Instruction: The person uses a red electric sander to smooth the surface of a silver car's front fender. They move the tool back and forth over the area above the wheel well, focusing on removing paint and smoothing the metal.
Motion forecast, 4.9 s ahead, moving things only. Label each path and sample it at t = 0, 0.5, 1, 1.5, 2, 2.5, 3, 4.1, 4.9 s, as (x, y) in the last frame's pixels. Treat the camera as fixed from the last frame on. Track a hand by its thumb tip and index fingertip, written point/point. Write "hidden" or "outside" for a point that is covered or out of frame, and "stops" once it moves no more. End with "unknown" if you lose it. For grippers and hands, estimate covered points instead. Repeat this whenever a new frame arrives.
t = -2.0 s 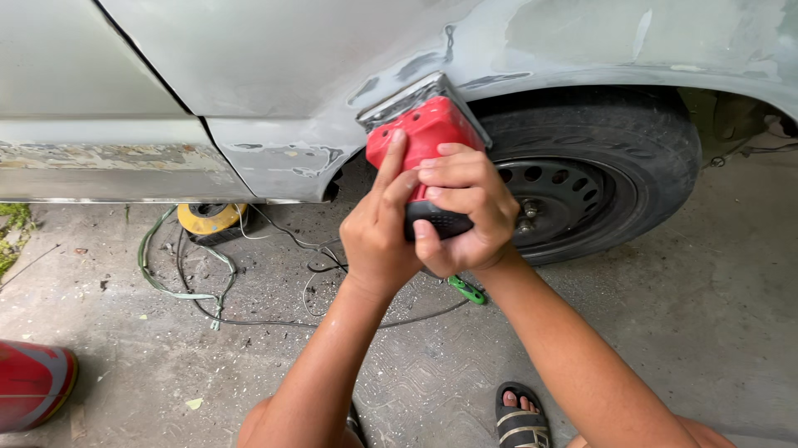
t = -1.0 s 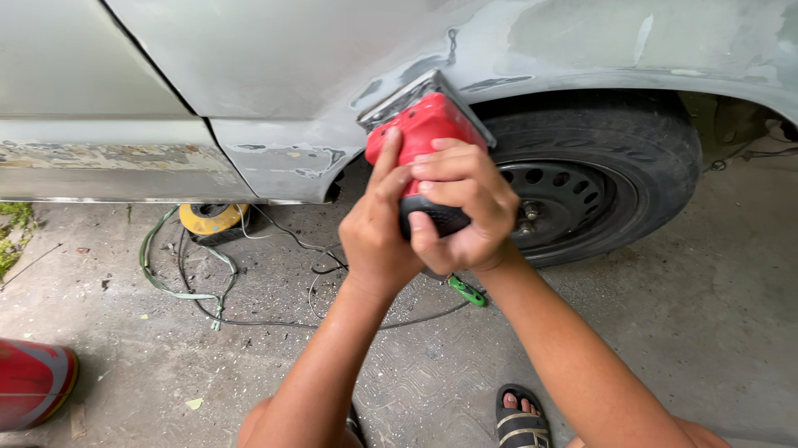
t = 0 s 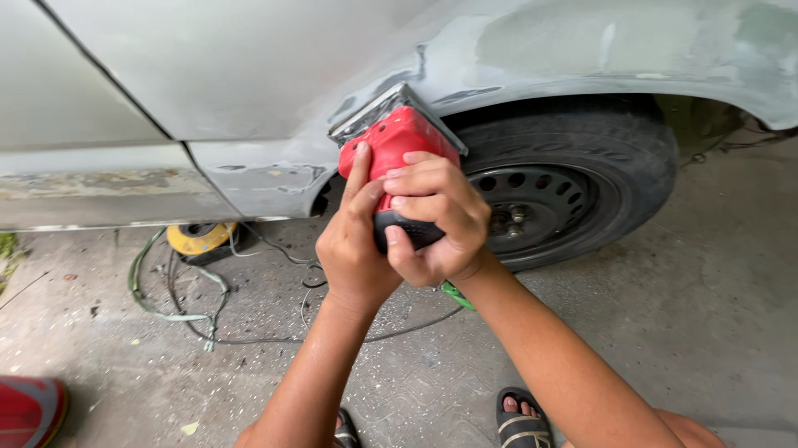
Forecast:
red electric sander: (399, 156) (576, 125) (432, 142) (476, 130) (711, 107) (659, 110) (596, 109) (772, 80) (797, 82)
left hand: (395, 224)/(384, 184) (574, 170)/(593, 142) (430, 207)/(416, 164) (488, 191)/(472, 145) (753, 134)/(778, 110) (697, 136)/(726, 106) (581, 178)/(579, 121) (762, 147)/outside outside
right hand: (387, 228)/(390, 208) (627, 201)/(640, 174) (436, 215)/(436, 192) (505, 202)/(500, 175) outside (764, 168)/(776, 147) (638, 171)/(632, 147) outside outside

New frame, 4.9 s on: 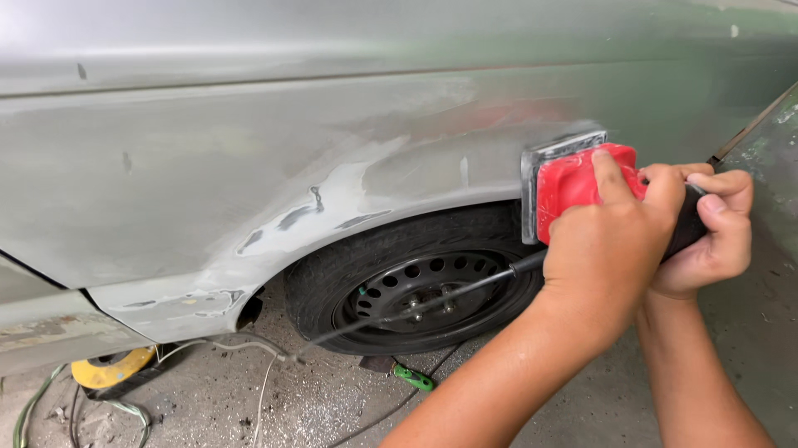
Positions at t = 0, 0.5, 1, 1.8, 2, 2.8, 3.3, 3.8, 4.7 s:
red electric sander: (596, 193) (574, 196) (557, 198) (559, 198) (527, 202) (571, 200) (535, 203) (529, 206) (551, 218)
left hand: (632, 193)/(643, 189) (614, 202)/(622, 187) (593, 211)/(603, 188) (592, 202)/(605, 192) (547, 211)/(563, 204) (635, 198)/(626, 196) (565, 204)/(579, 201) (544, 229)/(565, 210) (581, 236)/(599, 222)
right hand: (707, 207)/(698, 196) (679, 217)/(674, 208) (665, 233)/(661, 213) (676, 235)/(661, 213) (627, 249)/(619, 224) (698, 228)/(681, 213) (645, 242)/(635, 223) (617, 264)/(615, 233) (635, 277)/(642, 252)

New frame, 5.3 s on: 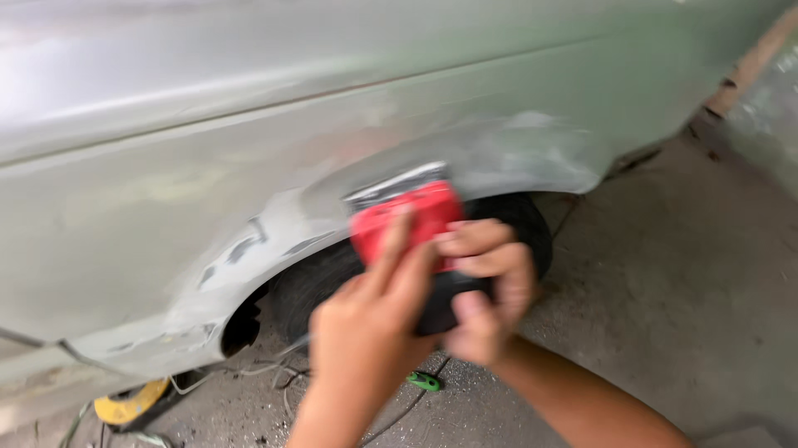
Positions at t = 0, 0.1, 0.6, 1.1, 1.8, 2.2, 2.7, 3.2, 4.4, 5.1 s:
red electric sander: (411, 236) (390, 242) (537, 201) (562, 184) (320, 252) (415, 226) (524, 184) (329, 237) (370, 211) (470, 176)
left hand: (430, 319)/(433, 240) (412, 311)/(396, 249) (547, 251)/(572, 201) (579, 224)/(609, 177) (305, 333)/(273, 261) (421, 310)/(423, 231) (555, 215)/(564, 174) (345, 330)/(318, 217) (412, 272)/(411, 205) (512, 180)/(524, 154)
right hand: (467, 296)/(465, 274) (434, 307)/(427, 282) (632, 231)/(621, 212) (682, 208)/(662, 194) (289, 300)/(302, 293) (459, 266)/(462, 258) (650, 188)/(624, 177) (307, 261)/(340, 256) (377, 300)/(403, 211) (554, 177)/(555, 141)

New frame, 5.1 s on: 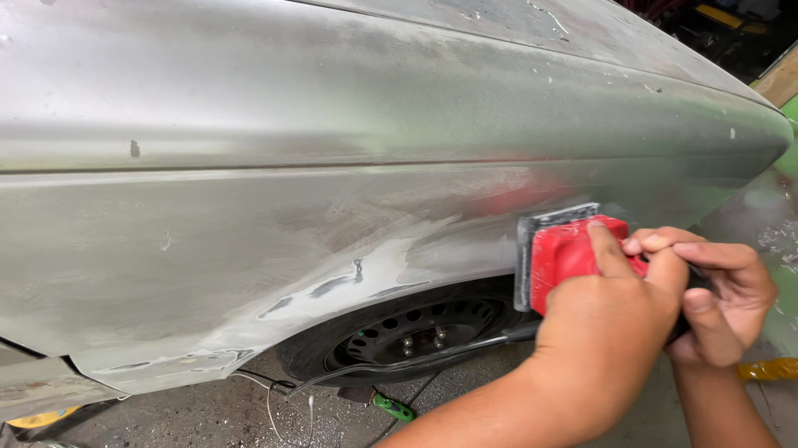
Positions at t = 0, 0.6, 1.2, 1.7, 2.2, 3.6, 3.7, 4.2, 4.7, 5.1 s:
red electric sander: (586, 264) (526, 266) (533, 266) (489, 278) (598, 258) (607, 256) (594, 260) (445, 301) (598, 256) (538, 271)
left hand: (636, 281)/(651, 261) (555, 314)/(577, 275) (560, 311)/(585, 266) (514, 359)/(509, 294) (636, 294)/(661, 242) (624, 309)/(661, 247) (608, 316)/(644, 251) (418, 376)/(439, 293) (613, 313)/(644, 243) (539, 341)/(571, 266)
right hand: (692, 296)/(682, 258) (610, 322)/(605, 277) (614, 324)/(614, 277) (544, 349)/(537, 303) (696, 293)/(697, 255) (701, 292)/(696, 252) (687, 301)/(679, 261) (476, 389)/(475, 352) (696, 298)/(687, 259) (605, 333)/(605, 285)

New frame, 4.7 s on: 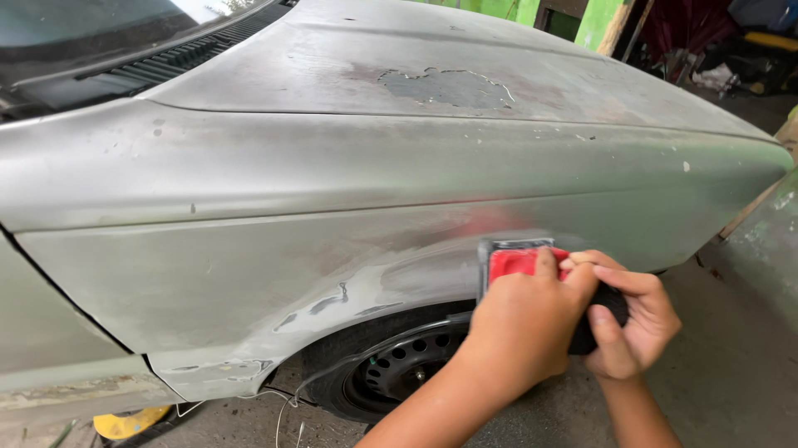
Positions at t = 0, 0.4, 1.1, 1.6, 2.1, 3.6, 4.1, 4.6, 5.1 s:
red electric sander: (534, 279) (466, 289) (478, 274) (502, 280) (418, 295) (418, 284) (461, 278) (516, 271) (576, 273)
left hand: (561, 331)/(576, 267) (484, 352)/(499, 286) (504, 343)/(509, 282) (523, 338)/(538, 274) (446, 356)/(444, 300) (429, 341)/(441, 287) (485, 341)/(491, 281) (531, 319)/(546, 272) (601, 321)/(612, 273)
right hand: (600, 309)/(600, 277) (503, 332)/(505, 295) (519, 316)/(516, 283) (559, 314)/(559, 282) (445, 339)/(444, 302) (443, 320)/(456, 305) (500, 310)/(503, 295) (565, 290)/(573, 285) (640, 280)/(637, 281)

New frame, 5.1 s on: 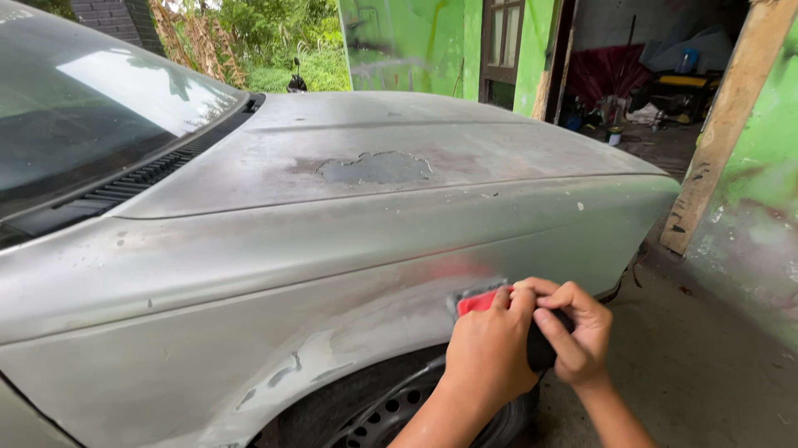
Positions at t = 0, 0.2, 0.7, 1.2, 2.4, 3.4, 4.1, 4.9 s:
red electric sander: (494, 314) (515, 320) (506, 317) (363, 356) (312, 427) outside outside outside
left hand: (525, 355)/(523, 310) (546, 347)/(547, 297) (534, 349)/(540, 298) (400, 416)/(391, 345) outside/(327, 438) outside outside outside
right hand: (542, 312)/(542, 314) (571, 309)/(570, 312) (564, 317)/(562, 315) (391, 374)/(397, 366) outside outside outside outside

